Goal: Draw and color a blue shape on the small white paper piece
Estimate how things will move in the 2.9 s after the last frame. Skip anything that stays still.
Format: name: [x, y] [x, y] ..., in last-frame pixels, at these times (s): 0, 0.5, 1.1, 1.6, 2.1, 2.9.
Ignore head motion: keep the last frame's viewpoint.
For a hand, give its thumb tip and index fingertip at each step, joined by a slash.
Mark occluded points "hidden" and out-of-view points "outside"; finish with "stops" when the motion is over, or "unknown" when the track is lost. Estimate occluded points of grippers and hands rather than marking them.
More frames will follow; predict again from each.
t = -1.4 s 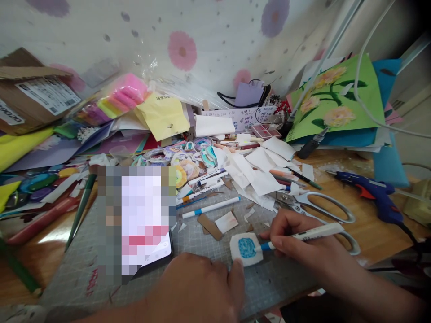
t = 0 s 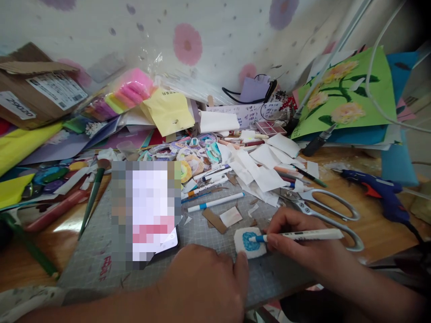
white marker with blue tip: [299, 236] [380, 225] outside outside [347, 253] [310, 238]
left hand: [231, 288]/[242, 262] [248, 299]/[248, 300] outside [249, 280]/[244, 232] [252, 281]/[237, 238] [231, 273]/[235, 270]
right hand: [268, 237]/[275, 246] [325, 210]/[315, 202] [415, 250]/[360, 227] outside/[392, 258] [304, 241]/[299, 253] [271, 235]/[275, 243]

